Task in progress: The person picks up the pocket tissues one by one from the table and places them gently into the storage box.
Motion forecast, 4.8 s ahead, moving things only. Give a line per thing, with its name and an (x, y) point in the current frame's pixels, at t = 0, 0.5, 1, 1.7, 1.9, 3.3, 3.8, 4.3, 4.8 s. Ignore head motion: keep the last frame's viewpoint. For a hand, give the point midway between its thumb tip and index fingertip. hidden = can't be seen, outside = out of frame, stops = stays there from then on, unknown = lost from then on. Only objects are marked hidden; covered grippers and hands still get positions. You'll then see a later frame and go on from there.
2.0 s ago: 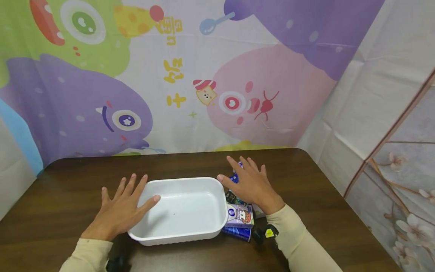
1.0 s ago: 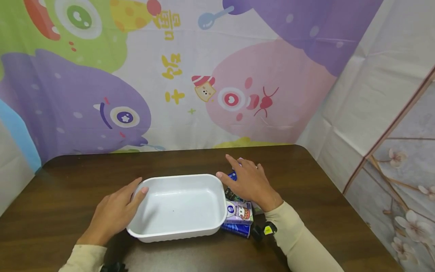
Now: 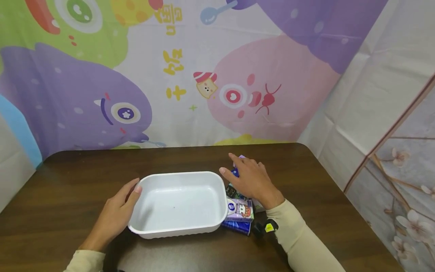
right hand: (224, 160) (227, 164) (227, 166) (234, 169) (236, 170) (235, 176) stops

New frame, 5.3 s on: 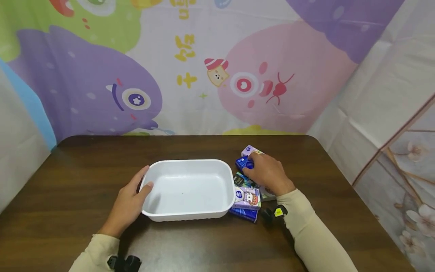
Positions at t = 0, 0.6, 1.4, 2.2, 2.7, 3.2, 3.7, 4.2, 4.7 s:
blue pocket tissue pack: (246, 165) (244, 161) (237, 158) (228, 158) (208, 163) (191, 177) (186, 186) (184, 190) (183, 196)
right hand: (243, 163) (240, 159) (235, 157) (227, 156) (207, 162) (190, 174) (185, 184) stops

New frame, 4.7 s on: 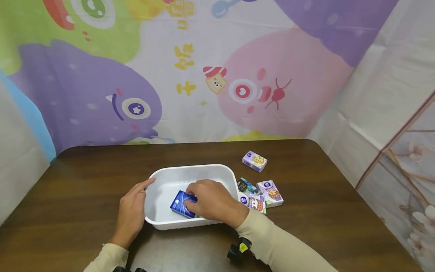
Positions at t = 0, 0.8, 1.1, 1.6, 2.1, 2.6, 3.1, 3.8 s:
blue pocket tissue pack: (185, 204) (181, 210) stops
right hand: (187, 195) (181, 197) (182, 197) (187, 193) (207, 183) (221, 179) (231, 172) (248, 165)

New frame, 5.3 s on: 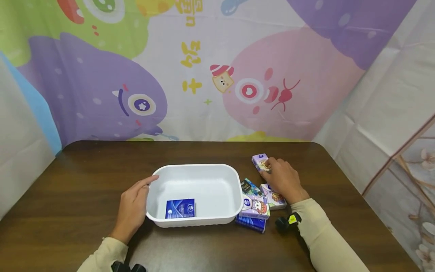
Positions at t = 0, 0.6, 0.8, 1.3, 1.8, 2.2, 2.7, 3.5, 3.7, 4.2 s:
lilac tissue pack with yellow cartoon: (263, 164) (262, 164) (262, 164) (261, 163) (257, 161) (254, 161) (251, 160) (245, 160) (243, 160) (241, 159)
right hand: (260, 167) (260, 167) (259, 167) (259, 165) (257, 162) (254, 162) (252, 161) (248, 160) (246, 160) (244, 160)

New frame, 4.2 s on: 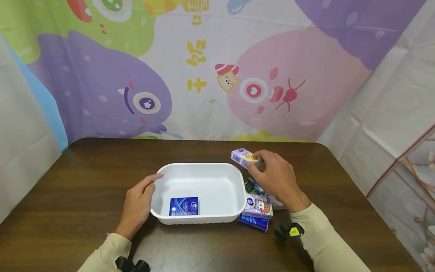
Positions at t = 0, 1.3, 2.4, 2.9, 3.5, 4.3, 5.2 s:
lilac tissue pack with yellow cartoon: (245, 159) (226, 169) (194, 185) (186, 195) (182, 201) stops
right hand: (248, 160) (230, 171) (200, 185) (193, 194) (189, 200) stops

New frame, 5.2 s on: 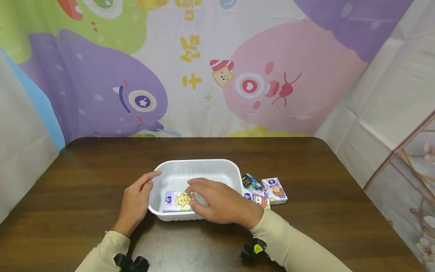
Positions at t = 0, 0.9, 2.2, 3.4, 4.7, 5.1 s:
black and teal patterned tissue pack: (252, 182) hidden hidden (246, 177) (249, 170) (249, 168)
right hand: (188, 194) (219, 164) (237, 172) (238, 175) (243, 160) (243, 158)

